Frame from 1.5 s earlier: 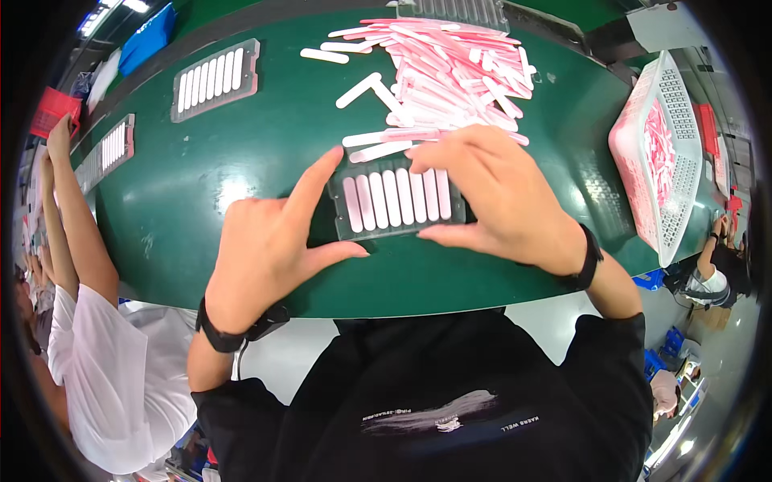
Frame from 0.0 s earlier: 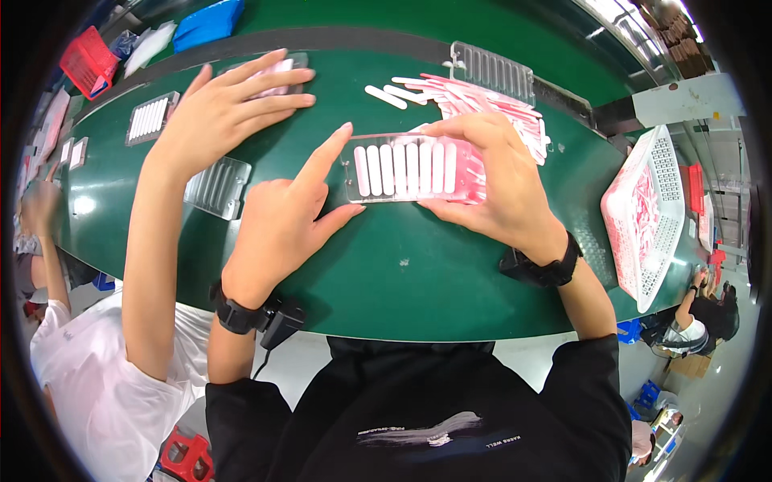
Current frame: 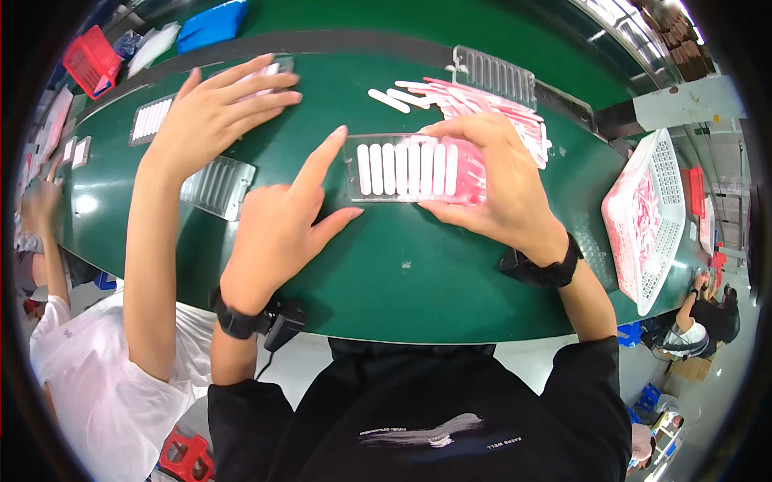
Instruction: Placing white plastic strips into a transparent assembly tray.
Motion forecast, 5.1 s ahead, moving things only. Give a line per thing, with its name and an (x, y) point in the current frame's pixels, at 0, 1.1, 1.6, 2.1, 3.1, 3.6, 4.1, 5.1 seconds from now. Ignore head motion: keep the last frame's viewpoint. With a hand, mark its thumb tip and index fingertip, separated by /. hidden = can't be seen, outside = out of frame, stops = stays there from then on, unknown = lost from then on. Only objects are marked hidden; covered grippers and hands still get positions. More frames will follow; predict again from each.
clear tray of white strips: (415, 169) (197, 106) stops
clear slotted tray: (218, 187) (442, 274) (464, 261) stops
white and pink plastic strip: hidden hidden (405, 133) (411, 134) (426, 136) (417, 264) (434, 239) (436, 261)
white and pink plastic strip: hidden hidden hidden hidden (518, 144) (485, 244) (465, 243) (462, 261)
left hand: (338, 222)/(324, 137) (437, 314)/(436, 273) (389, 141)/(372, 139) unknown
right hand: (428, 196)/(432, 127) (282, 99)/(300, 71) (502, 158)/(512, 150) (505, 162)/(510, 152) (521, 160)/(513, 151) (490, 237)/(485, 230) (463, 293)/(464, 270) (488, 210)/(494, 201)

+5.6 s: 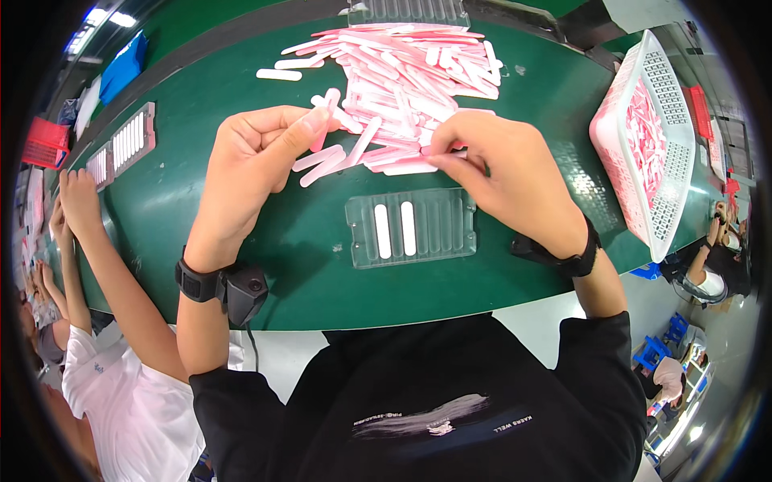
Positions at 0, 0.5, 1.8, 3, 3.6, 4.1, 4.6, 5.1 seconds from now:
white and pink plastic strip: (326, 117) (390, 181) (377, 234) stops
white and pink plastic strip: (444, 152) (423, 177) (428, 231) stops
white and pink plastic strip: hidden hidden (373, 136) (396, 208) (400, 232) stops
white and pink plastic strip: hidden hidden (455, 160) (431, 207) (438, 230) stops
white and pink plastic strip: hidden hidden hidden (316, 133) (317, 133) (318, 108) (352, 131) (432, 222)
white and pink plastic strip: hidden hidden hidden hidden (471, 142) (469, 143) (469, 157) (474, 117)
left hand: (317, 118)/(329, 135) (340, 194)/(354, 180) (357, 145)/(341, 148) (393, 245)/(390, 218) (314, 151)/(313, 135) (303, 131)/(297, 143) (331, 148)/(324, 155) (405, 209)/(406, 208)
right hand: (438, 162)/(445, 151) (448, 194)/(450, 180) (469, 163)/(478, 157) (440, 242)/(440, 221) (481, 201)/(490, 193) (486, 147)/(496, 140) (492, 161)/(497, 153) (495, 136)/(482, 141)

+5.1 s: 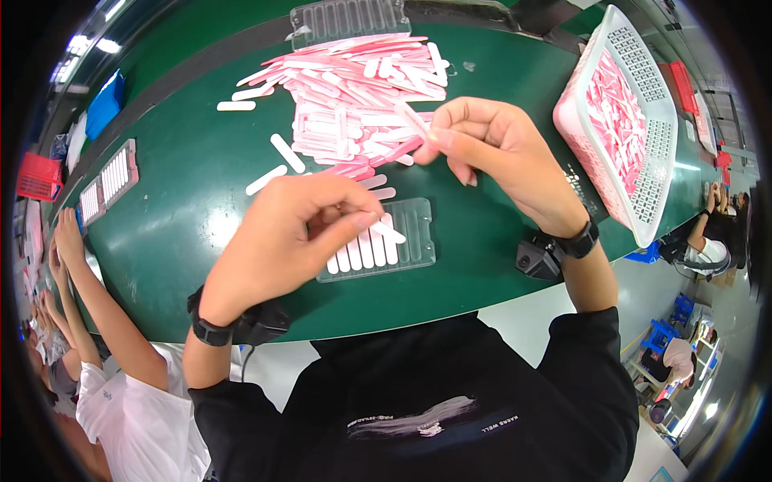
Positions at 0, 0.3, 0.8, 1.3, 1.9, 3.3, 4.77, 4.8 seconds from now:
clear slotted tray: (375, 241) (375, 241) (375, 241) (375, 241) (342, 216) (153, 147) (157, 132) (157, 132)
white and pink plastic strip: (343, 255) (343, 255) (343, 255) (343, 255) (308, 221) (136, 160) hidden hidden
white and pink plastic strip: (367, 247) (367, 247) (367, 247) (367, 247) (334, 218) (151, 149) hidden hidden
white and pink plastic strip: (332, 261) (332, 261) (332, 261) (332, 261) (296, 224) (128, 167) hidden hidden
white and pink plastic strip: (379, 246) (379, 246) (379, 246) (379, 246) (345, 216) (153, 148) hidden hidden
white and pink plastic strip: (355, 252) (355, 252) (355, 252) (355, 252) (321, 219) (142, 156) hidden hidden
white and pink plastic strip: (390, 241) (390, 241) (390, 241) (390, 241) (358, 213) (162, 141) hidden hidden
white and pink plastic strip: (386, 230) (406, 237) (401, 223) (401, 214) (374, 211) (179, 129) hidden hidden
white and pink plastic strip: (414, 122) (420, 119) (424, 189) (415, 230) (387, 209) (187, 123) hidden hidden
left hand: (360, 219)/(362, 219) (397, 227)/(398, 212) (394, 275)/(399, 233) (397, 268)/(397, 226) (329, 261)/(299, 194) (181, 231)/(186, 229) (283, 100)/(281, 72) (278, 93)/(274, 68)
right hand: (437, 138)/(427, 145) (450, 131)/(432, 131) (452, 208)/(450, 189) (451, 277)/(426, 248) (413, 242)/(407, 218) (198, 146)/(183, 93) (408, 71)/(415, 61) (408, 70)/(415, 60)

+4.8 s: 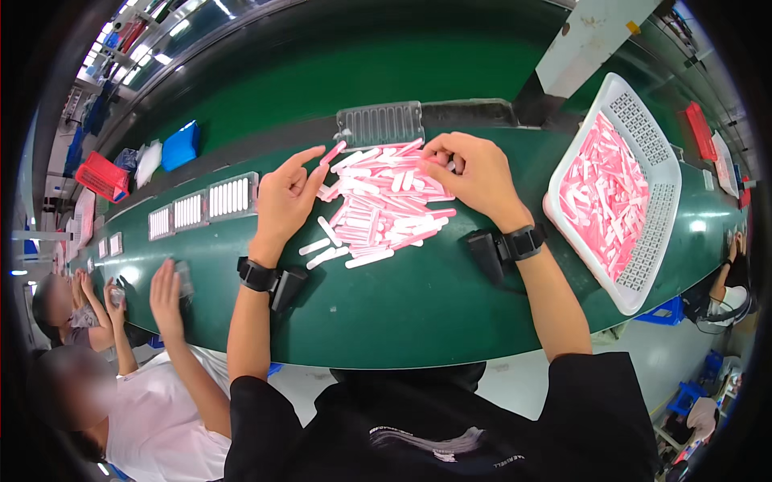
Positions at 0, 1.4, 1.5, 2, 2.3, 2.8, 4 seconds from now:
clear slotted tray: hidden (230, 277) (274, 273) (352, 279) stops
white and pink plastic strip: hidden hidden hidden hidden (371, 220) (343, 204) (361, 272)
white and pink plastic strip: hidden hidden hidden hidden hidden (405, 204) (379, 281)
left hand: (328, 177)/(326, 156) (253, 301)/(220, 255) (283, 318)/(247, 271) (385, 291)/(356, 244) (373, 232)/(357, 224) (331, 196)/(347, 203) (354, 299)/(361, 273)
right hand: (426, 168)/(433, 159) (417, 200)/(426, 194) (415, 208)/(427, 203) (425, 214)/(432, 205) (431, 214)/(436, 206) (417, 216)/(412, 212) (404, 306)/(398, 292)

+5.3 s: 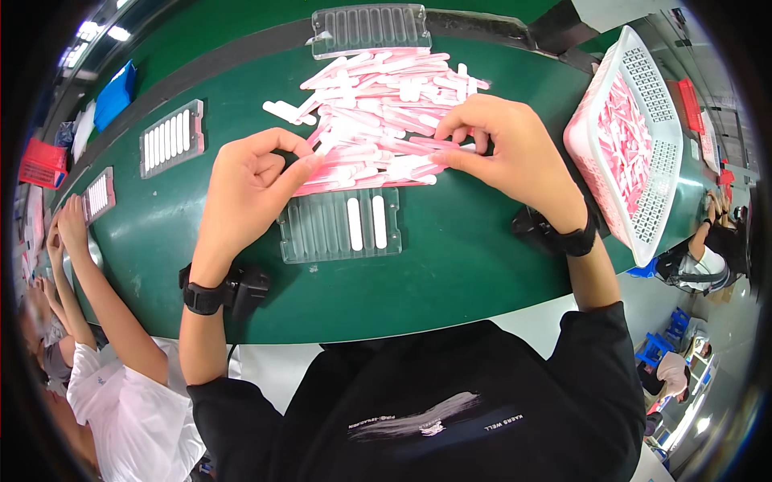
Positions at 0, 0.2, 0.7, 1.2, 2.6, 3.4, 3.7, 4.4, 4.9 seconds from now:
white and pink plastic strip: (322, 149) (320, 145) (315, 141) (293, 134) (333, 221) (373, 226) stops
white and pink plastic strip: (422, 159) (422, 155) (435, 119) (447, 116) (369, 222) (410, 221) stops
white and pink plastic strip: hidden hidden hidden hidden hidden (311, 159) (314, 162) (315, 166) (341, 229)
white and pink plastic strip: hidden hidden hidden hidden hidden hidden (450, 138) (466, 123) (391, 211)
left hand: (311, 167)/(301, 168) (309, 160)/(303, 166) (303, 161)/(298, 168) (288, 157)/(289, 159) (325, 268)/(333, 237) (292, 173)/(282, 180) (299, 170)/(297, 176) (297, 177)/(301, 173) (317, 211)/(339, 202)
right hand: (444, 152)/(450, 144) (448, 153)/(451, 143) (448, 128)/(441, 122) (458, 126)/(450, 110) (403, 250)/(387, 239) (464, 157)/(470, 146) (474, 157)/(479, 150) (475, 136)/(483, 128) (404, 235)/(397, 213)

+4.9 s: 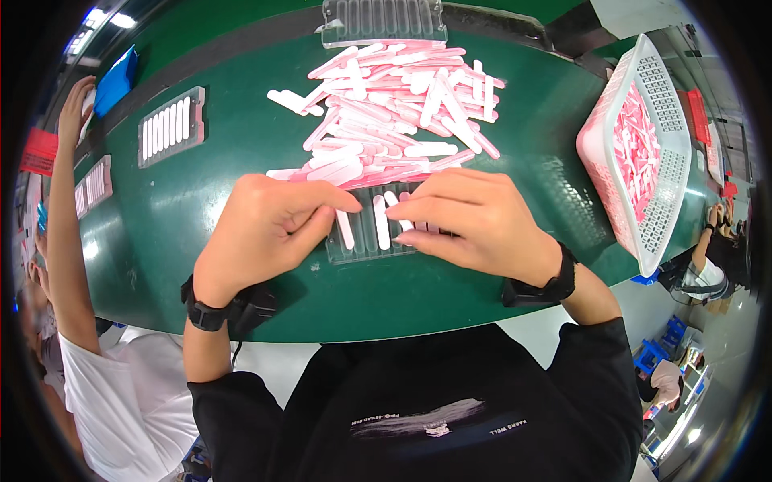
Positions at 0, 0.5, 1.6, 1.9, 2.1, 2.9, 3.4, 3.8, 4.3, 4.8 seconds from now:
clear slotted tray: (388, 224) (388, 224) (388, 224) (388, 224) (388, 224) (388, 224) (388, 224) (364, 229) (327, 197) (269, 94)
white and pink plastic strip: (404, 220) (404, 220) (404, 220) (404, 220) (404, 220) (404, 220) (404, 220) (380, 226) (345, 190) (288, 87)
white and pink plastic strip: (429, 219) (429, 219) (429, 219) (429, 219) (429, 219) (429, 219) (429, 219) (407, 221) (369, 182) (309, 80)
white and pink plastic strip: (381, 222) (381, 222) (381, 222) (381, 222) (381, 222) (381, 222) (381, 222) (349, 233) (315, 203) (261, 96)
white and pink plastic strip: (416, 220) (416, 220) (416, 220) (416, 220) (416, 220) (416, 220) (416, 220) (396, 223) (360, 184) (302, 82)
white and pink plastic strip: (345, 227) (353, 212) (354, 228) (354, 228) (354, 228) (354, 228) (354, 228) (333, 237) (299, 210) (236, 106)
white and pink plastic strip: (397, 208) (395, 200) (390, 224) (390, 224) (390, 224) (390, 224) (390, 224) (372, 227) (340, 192) (287, 87)
white and pink plastic strip: hidden hidden (336, 147) (335, 150) (295, 156) (341, 209) (344, 236) (318, 239) (284, 216) (225, 111)
white and pink plastic strip: hidden hidden (443, 130) (443, 130) (438, 133) (371, 220) (367, 234) (350, 233) (316, 203) (250, 100)
left hand: (320, 207)/(344, 198) (352, 268)/(348, 221) (309, 162)/(303, 170) (308, 166)/(301, 175) (276, 160)/(271, 191) (342, 278)/(342, 229) (310, 294)/(341, 253) (332, 280)/(291, 188) (296, 246)/(250, 170) (244, 226)/(205, 179)
right hand: (410, 235)/(404, 212) (424, 261)/(416, 221) (458, 145)/(452, 133) (462, 143)/(451, 133) (458, 151)/(449, 137) (403, 268)/(388, 232) (415, 263)/(393, 238) (401, 245)/(399, 221) (377, 217)/(311, 136) (288, 125)/(248, 40)

